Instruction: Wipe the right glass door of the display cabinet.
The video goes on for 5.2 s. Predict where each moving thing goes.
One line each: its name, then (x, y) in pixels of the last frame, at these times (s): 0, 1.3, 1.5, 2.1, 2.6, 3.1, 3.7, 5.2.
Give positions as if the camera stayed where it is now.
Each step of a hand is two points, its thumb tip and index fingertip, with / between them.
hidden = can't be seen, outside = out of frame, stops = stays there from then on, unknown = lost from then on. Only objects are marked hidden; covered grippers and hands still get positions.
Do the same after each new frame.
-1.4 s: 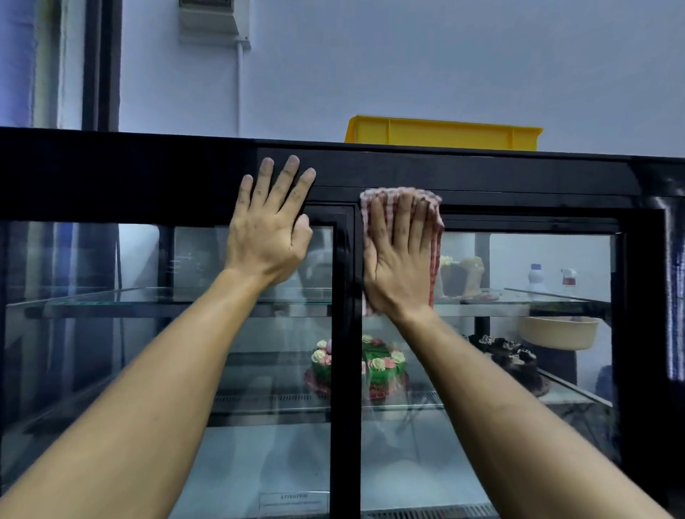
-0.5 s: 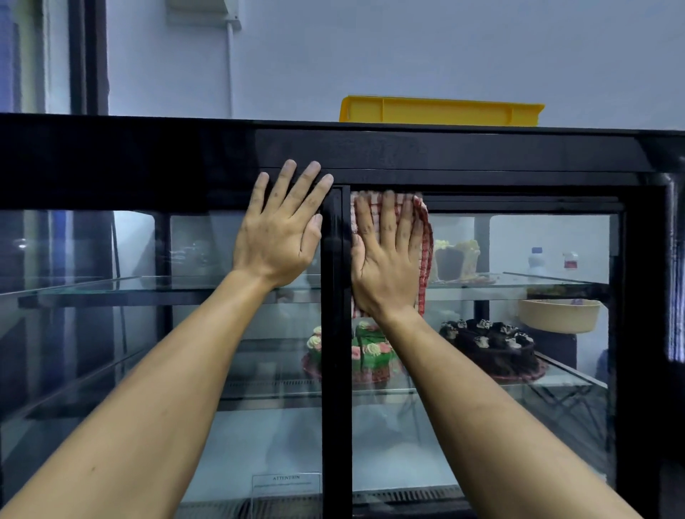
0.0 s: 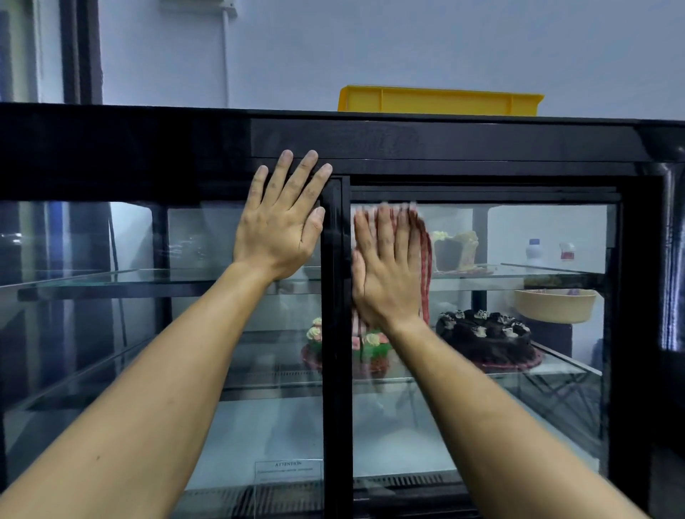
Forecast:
red and white checkered cloth: (391, 268) (485, 237) (442, 244) (480, 245) (490, 252) (489, 240) (471, 238) (487, 238)
left hand: (316, 206)/(319, 163) (322, 214)/(318, 166) (323, 217)/(319, 166) (325, 216)/(318, 165) (327, 218)/(319, 166) (324, 219)/(318, 169) (327, 226)/(321, 173) (352, 232)/(350, 184)
right hand: (359, 252)/(367, 214) (457, 217)/(478, 182) (413, 222)/(446, 188) (464, 220)/(501, 198) (479, 227)/(519, 207) (460, 220)/(480, 185) (444, 221)/(462, 185) (464, 211)/(502, 184)

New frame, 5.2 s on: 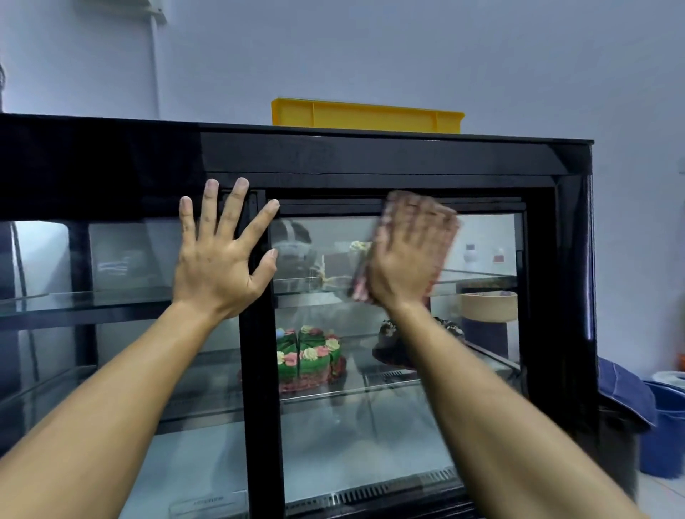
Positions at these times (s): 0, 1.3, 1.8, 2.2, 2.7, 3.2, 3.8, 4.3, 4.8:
red and white checkered cloth: (407, 248) (487, 253) (473, 277) (338, 294) (380, 293) (496, 289) (403, 303) (319, 326) (498, 318)
left hand: (270, 248)/(265, 198) (268, 248)/(263, 199) (265, 244)/(258, 195) (265, 245)/(259, 197) (262, 244)/(260, 197) (264, 245)/(268, 202) (263, 246)/(271, 204) (264, 246)/(274, 208) (265, 246)/(275, 213)
right hand: (383, 223)/(417, 197) (466, 236)/(493, 209) (463, 251)/(499, 243) (307, 295)/(308, 253) (345, 275)/(366, 237) (478, 265)/(504, 241) (375, 285)/(381, 250) (288, 312)/(297, 271) (486, 297)/(513, 281)

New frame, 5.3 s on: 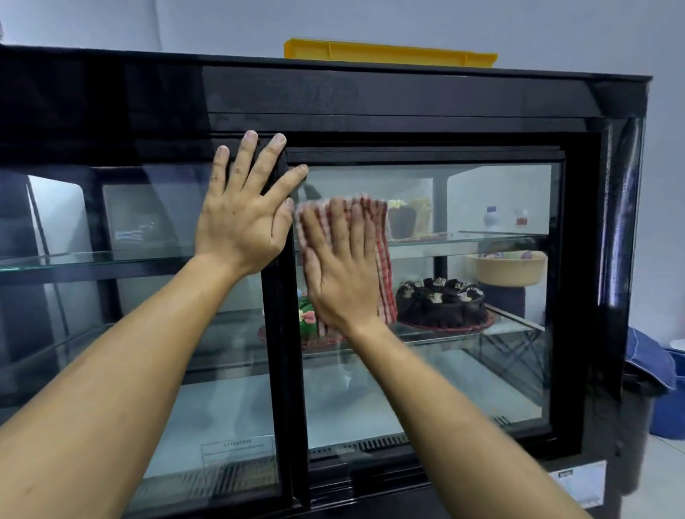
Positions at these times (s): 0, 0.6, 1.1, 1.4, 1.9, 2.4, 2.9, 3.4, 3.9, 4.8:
red and white checkered cloth: (347, 263) (364, 288) (370, 301) (530, 291) (421, 298) (395, 322) (486, 322) (512, 324) (383, 343) (348, 366)
left hand: (286, 197)/(297, 160) (288, 200)/(296, 164) (309, 221)/(322, 186) (311, 223)/(322, 187) (315, 233)/(335, 200) (314, 233)/(337, 202) (313, 231)/(336, 202) (311, 231)/(334, 203) (302, 232)/(333, 203) (311, 238)/(336, 202)
right hand: (311, 249)/(317, 209) (335, 277)/(337, 239) (334, 299)/(332, 261) (516, 270)/(545, 248) (387, 298)/(380, 262) (356, 321)/(355, 284) (473, 299)/(505, 279) (497, 296)/(523, 273) (353, 340)/(352, 301) (318, 359)/(323, 322)

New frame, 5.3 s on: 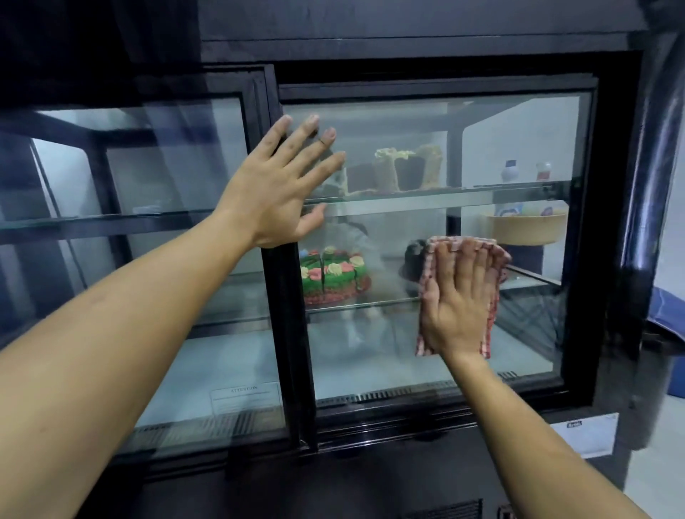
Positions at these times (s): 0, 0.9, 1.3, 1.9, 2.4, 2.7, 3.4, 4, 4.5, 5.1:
red and white checkered cloth: (461, 294) (394, 363) (513, 320) (541, 319) (556, 261) (535, 354) (459, 346) (351, 398) (350, 388) (355, 372)
left hand: (325, 204)/(336, 146) (329, 216)/(358, 176) (332, 216)/(358, 175) (336, 216)/(359, 172) (335, 215)/(360, 173) (334, 216)/(360, 172) (335, 216)/(363, 175) (339, 217)/(364, 177) (339, 219)/(365, 178) (346, 232)/(368, 179)
right hand: (435, 277)/(454, 242) (364, 342)/(392, 308) (506, 299)/(544, 286) (535, 290)/(574, 278) (540, 242)/(564, 217) (525, 327)/(559, 318) (438, 326)/(467, 300) (326, 396)/(334, 358) (329, 378)/(342, 342) (329, 364)/(343, 325)

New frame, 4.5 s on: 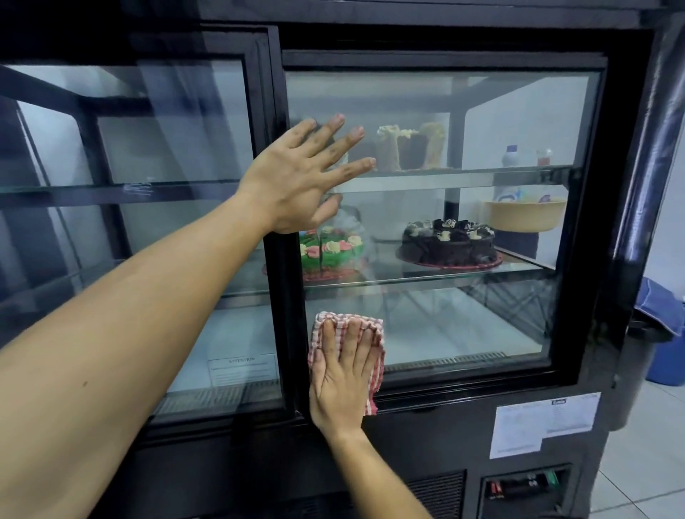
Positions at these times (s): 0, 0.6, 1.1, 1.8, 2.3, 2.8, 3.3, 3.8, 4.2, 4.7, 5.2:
red and white checkered cloth: (346, 362) (351, 346) (465, 345) (412, 322) (473, 355) (483, 364) (454, 367) (473, 368) (365, 380) (403, 308) (374, 379)
left hand: (341, 192)/(368, 152) (347, 207)/(372, 153) (350, 209)/(373, 153) (360, 223)/(379, 157) (362, 225)/(382, 163) (362, 228)/(384, 164) (364, 225)/(385, 163) (364, 226)/(384, 163) (362, 225)/(382, 163) (364, 223)/(384, 160) (370, 231)/(380, 171)
right hand: (325, 351)/(339, 318) (325, 339)/(341, 301) (467, 330)/(509, 322) (392, 301)/(421, 273) (477, 327)/(505, 330) (491, 342)/(519, 349) (466, 342)/(490, 350) (492, 342)/(507, 352) (366, 347)/(402, 358) (368, 298)/(387, 264) (371, 404)/(347, 379)

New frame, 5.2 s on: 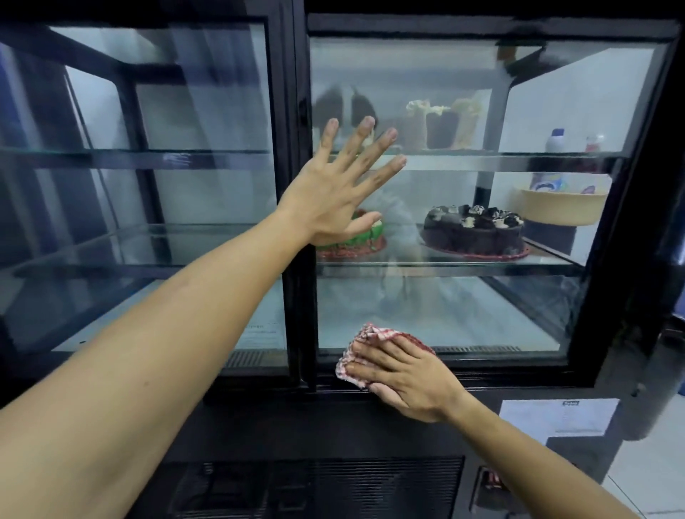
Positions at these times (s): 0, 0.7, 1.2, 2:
red and white checkered cloth: (379, 358) (367, 353) (384, 356) (363, 361)
right hand: (374, 382)/(352, 356) (364, 376)/(339, 354) (377, 378)/(345, 366) (356, 383)/(321, 374)

